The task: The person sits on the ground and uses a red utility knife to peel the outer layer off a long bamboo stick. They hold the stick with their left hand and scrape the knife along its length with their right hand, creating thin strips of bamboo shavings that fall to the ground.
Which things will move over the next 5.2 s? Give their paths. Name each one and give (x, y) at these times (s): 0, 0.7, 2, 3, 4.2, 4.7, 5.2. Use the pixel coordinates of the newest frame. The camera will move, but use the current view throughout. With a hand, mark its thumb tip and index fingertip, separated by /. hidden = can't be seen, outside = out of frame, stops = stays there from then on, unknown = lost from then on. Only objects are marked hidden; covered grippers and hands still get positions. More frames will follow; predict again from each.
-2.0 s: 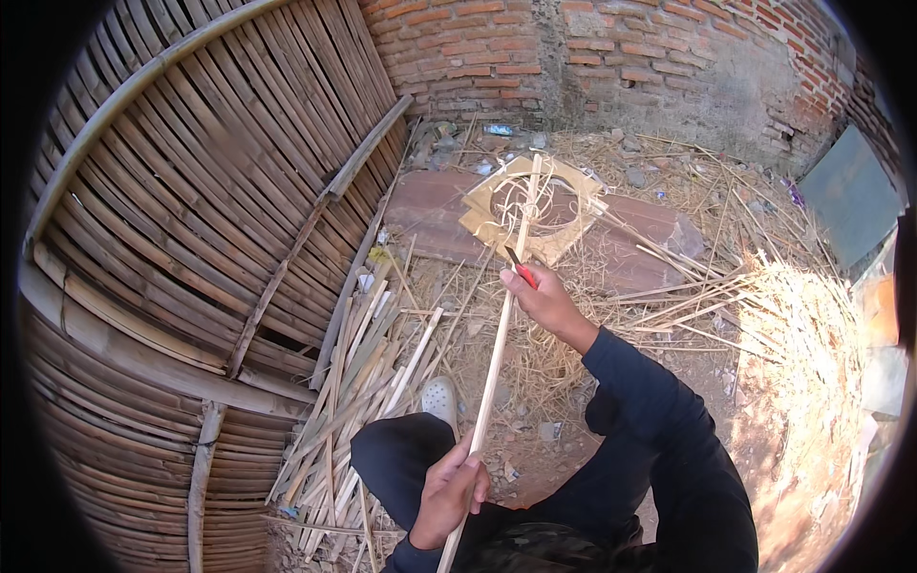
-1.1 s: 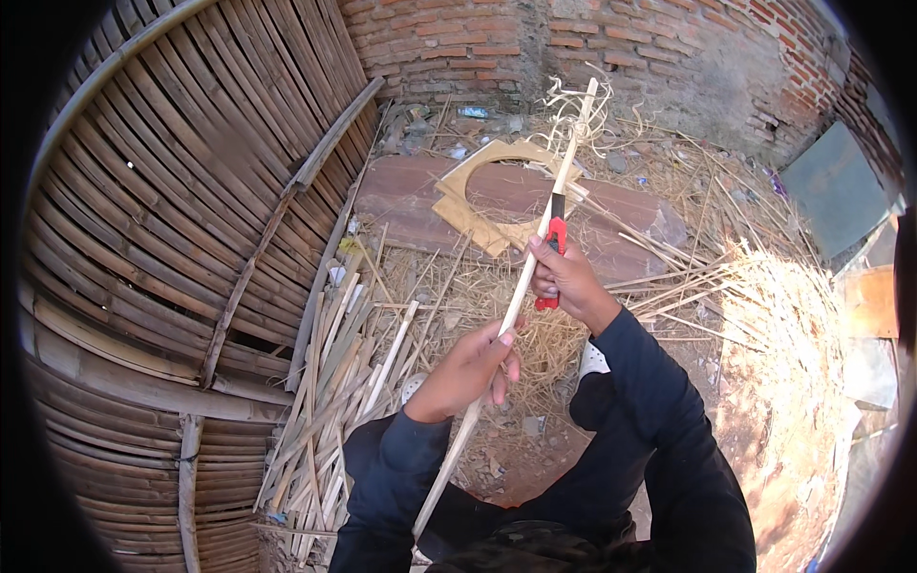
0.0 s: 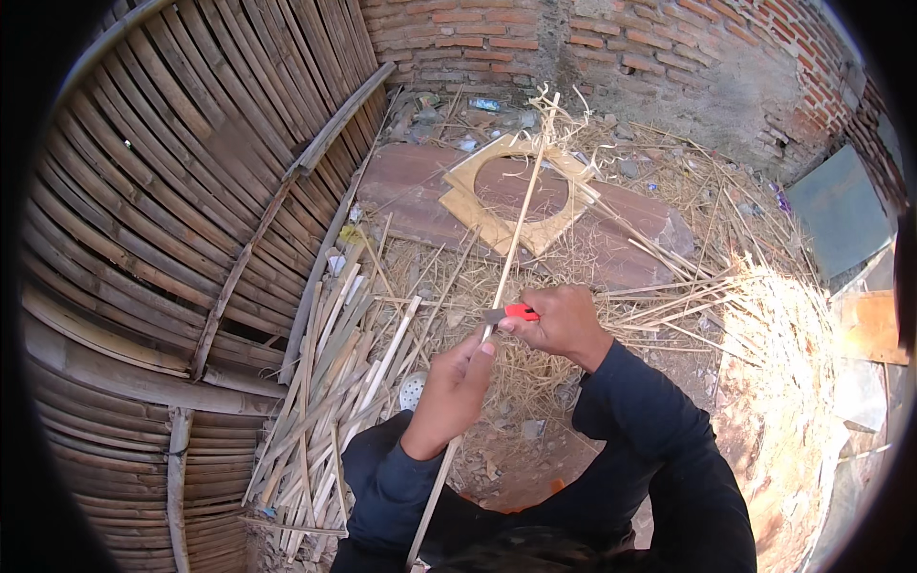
long bamboo stick: (496, 305) (491, 313) (519, 331) (492, 323) (532, 356) (493, 317) (493, 331)
red utility knife: (521, 312) (513, 329) (575, 237) (528, 283) (589, 232) (512, 327) (521, 306)
left hand: (491, 348)/(501, 330) (485, 373)/(486, 342) (501, 406)/(498, 370) (493, 371)/(501, 349) (517, 416)/(521, 385) (485, 378)/(501, 357) (489, 389)/(500, 365)
right hand: (503, 314)/(537, 308) (497, 337)/(525, 323) (554, 240)/(576, 252) (506, 300)/(534, 295) (566, 230)/(586, 242) (496, 328)/(525, 324) (500, 323)/(524, 308)

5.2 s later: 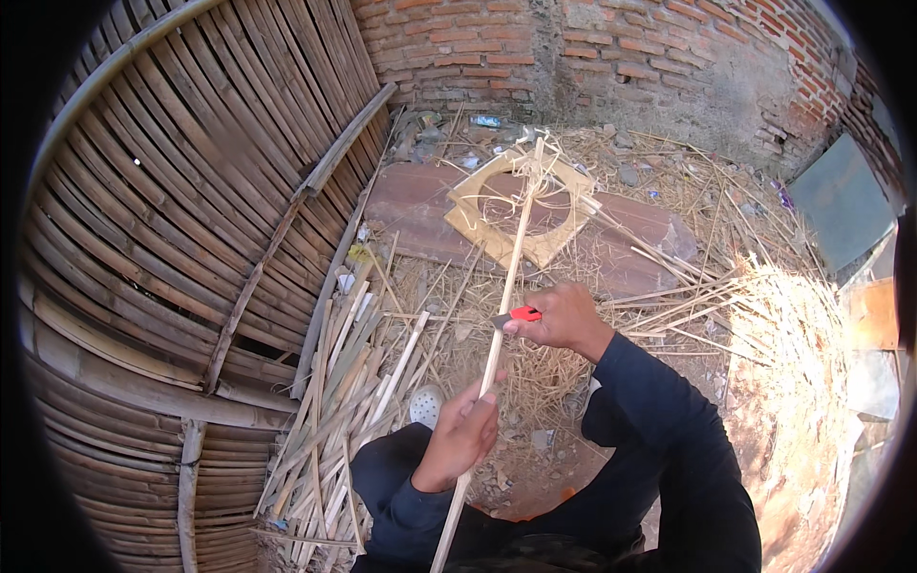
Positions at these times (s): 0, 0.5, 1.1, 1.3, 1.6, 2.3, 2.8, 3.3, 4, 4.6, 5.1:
long bamboo stick: (497, 340) (496, 331) (504, 344) (498, 347) (503, 342) (535, 343) (506, 313) (505, 327) (490, 345) stops
red utility knife: (524, 315) (515, 331) (531, 317) (525, 327) (528, 317) (589, 240) (533, 320) (530, 306) (507, 359) (534, 299) (514, 351)
left hand: (494, 395)/(505, 372) (495, 403)/(506, 380) (499, 413)/(509, 389) (498, 412)/(506, 387) (501, 409)/(509, 382) (522, 423)/(531, 397) (495, 396)/(517, 377) (502, 407)/(520, 387) (488, 406)/(496, 383) (491, 416)/(487, 385) (492, 412)/(489, 381)
right hand: (504, 332)/(528, 317) (502, 336)/(532, 329) (518, 319)/(546, 319) (507, 345)/(537, 330) (509, 323)/(539, 316) (567, 239)/(589, 259) (510, 345)/(547, 327) (516, 314)/(550, 307) (492, 362)/(526, 353) (508, 319)/(538, 319) (498, 357)/(532, 350)

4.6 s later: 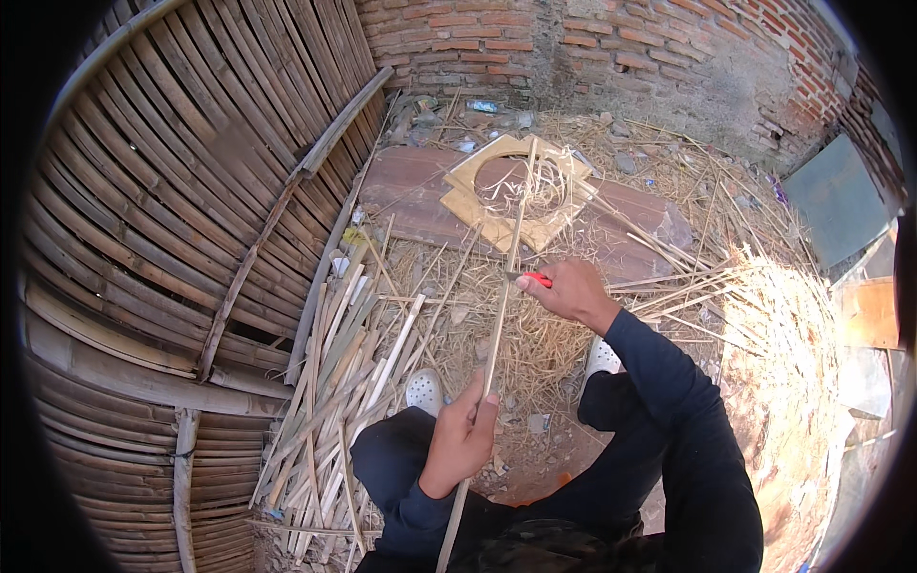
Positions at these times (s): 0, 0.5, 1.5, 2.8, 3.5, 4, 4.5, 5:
long bamboo stick: (497, 332) (499, 325) (475, 327) (472, 327) (470, 332) (472, 332) (489, 330) (493, 331)
red utility knife: (536, 279) (516, 331) (547, 313) (518, 306) (519, 320) (514, 320) (521, 322) (522, 285)
left hand: (495, 396)/(490, 365) (495, 393)/(492, 361) (477, 375)/(476, 347) (475, 375)/(472, 347) (473, 376)/(472, 348) (476, 378)/(473, 348) (490, 384)/(487, 355) (493, 393)/(488, 363)
right hand: (511, 298)/(540, 300) (501, 336)/(533, 330) (550, 325)/(527, 305) (526, 308)/(516, 327) (523, 320)/(512, 331) (518, 322)/(521, 329) (505, 331)/(536, 317) (505, 295)/(540, 293)

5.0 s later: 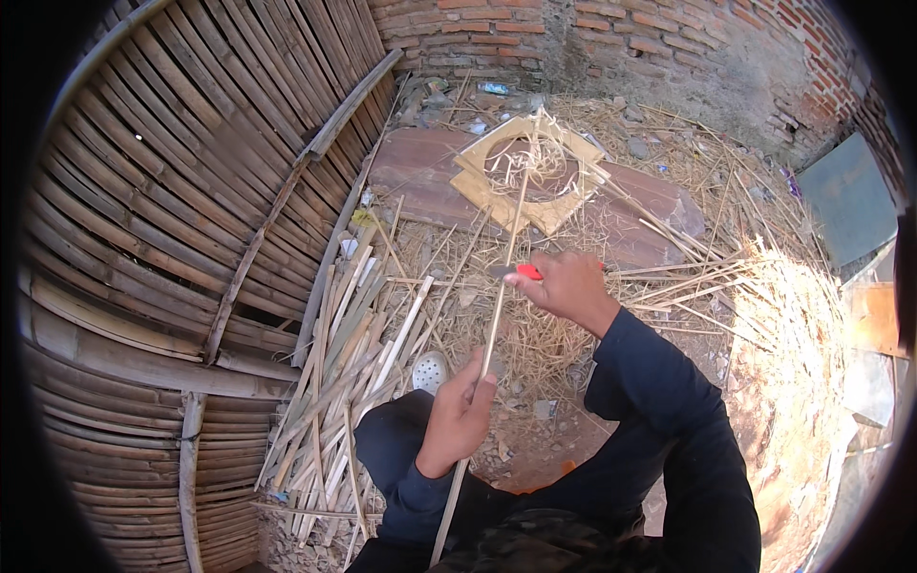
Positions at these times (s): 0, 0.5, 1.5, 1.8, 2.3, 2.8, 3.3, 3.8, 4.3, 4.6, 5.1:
long bamboo stick: (496, 318) (503, 315) (498, 318) (506, 312) (505, 322) (502, 318) (502, 319) (504, 312) (499, 312) (523, 323) (466, 317)
red utility knife: (527, 271) (533, 277) (528, 295) (520, 321) (534, 274) (519, 321) (516, 325) (546, 250) (527, 284) (592, 205) (547, 288)
left hand: (495, 381)/(491, 351) (497, 385)/(495, 350) (498, 383)/(492, 349) (500, 389)/(496, 354) (495, 380)/(510, 358) (489, 388)/(498, 361) (495, 387)/(500, 357) (495, 389)/(499, 358) (489, 395)/(494, 365) (506, 400)/(511, 370) (460, 366)/(476, 349)
right hand: (509, 281)/(545, 280) (511, 297)/(545, 290) (509, 309)/(543, 295) (501, 332)/(534, 316) (512, 283)/(540, 278) (498, 339)/(532, 318) (500, 328)/(535, 312) (521, 270)/(552, 263) (510, 280)/(544, 272) (574, 202)/(598, 219) (548, 293)/(530, 282)

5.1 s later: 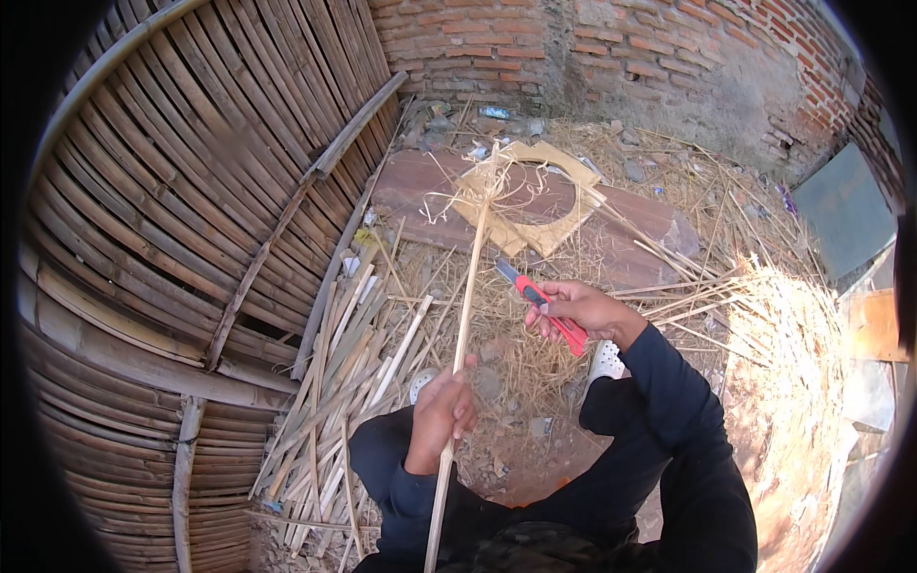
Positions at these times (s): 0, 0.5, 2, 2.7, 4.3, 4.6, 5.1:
long bamboo stick: (464, 329) (461, 331) (469, 328) (480, 331) (496, 324) (507, 330) (506, 333)
red utility knife: (542, 304) (555, 282) (527, 301) (511, 319) (524, 286) (553, 247) (549, 269)
left hand: (458, 375)/(474, 360) (453, 374)/(470, 356) (460, 374)/(477, 354) (474, 383)/(483, 359) (489, 396)/(485, 371) (495, 404)/(493, 377) (496, 381)/(513, 366)
right hand: (543, 308)/(526, 298) (552, 261)/(554, 293) (532, 314)/(526, 297) (497, 332)/(523, 322) (508, 291)/(539, 287) (536, 258)/(561, 259) (545, 255)/(566, 293)

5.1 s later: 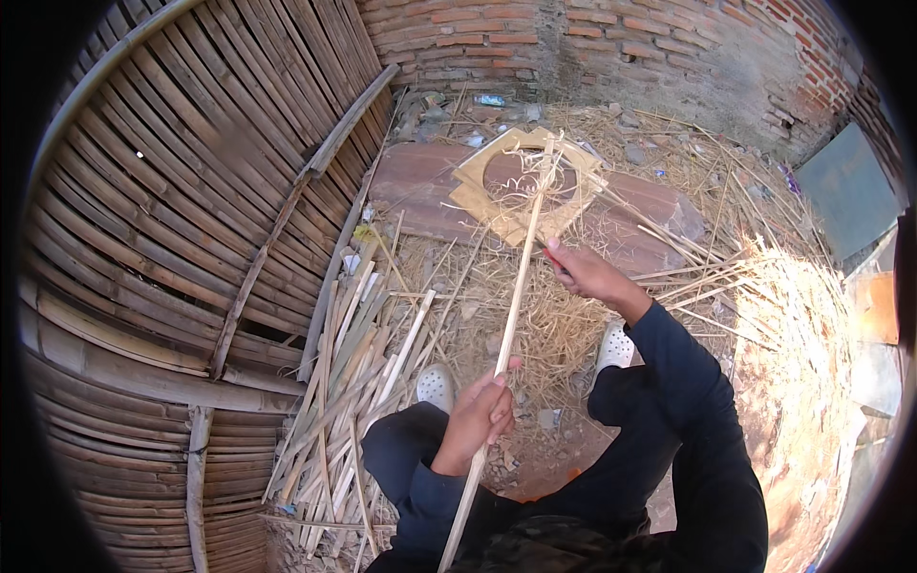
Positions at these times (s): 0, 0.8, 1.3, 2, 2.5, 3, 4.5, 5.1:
long bamboo stick: (510, 329) (511, 330) (499, 323) (523, 327) (507, 324) (512, 317) (532, 305) (516, 308)
red utility knife: (553, 261) (547, 271) (527, 286) (566, 235) (552, 280) (531, 321) (563, 282) (539, 293)
left hand: (502, 380)/(519, 363) (502, 393)/(503, 363) (499, 391)/(501, 362) (514, 408)/(516, 377) (500, 377)/(519, 363) (503, 386)/(517, 365) (530, 344)/(535, 369) (524, 347)/(516, 350)
right hand: (548, 246)/(571, 285) (523, 294)/(551, 288) (511, 296)/(547, 285) (553, 235)/(581, 242) (534, 285)/(563, 291) (515, 326)/(553, 315) (543, 295)/(573, 292) (522, 297)/(556, 291)

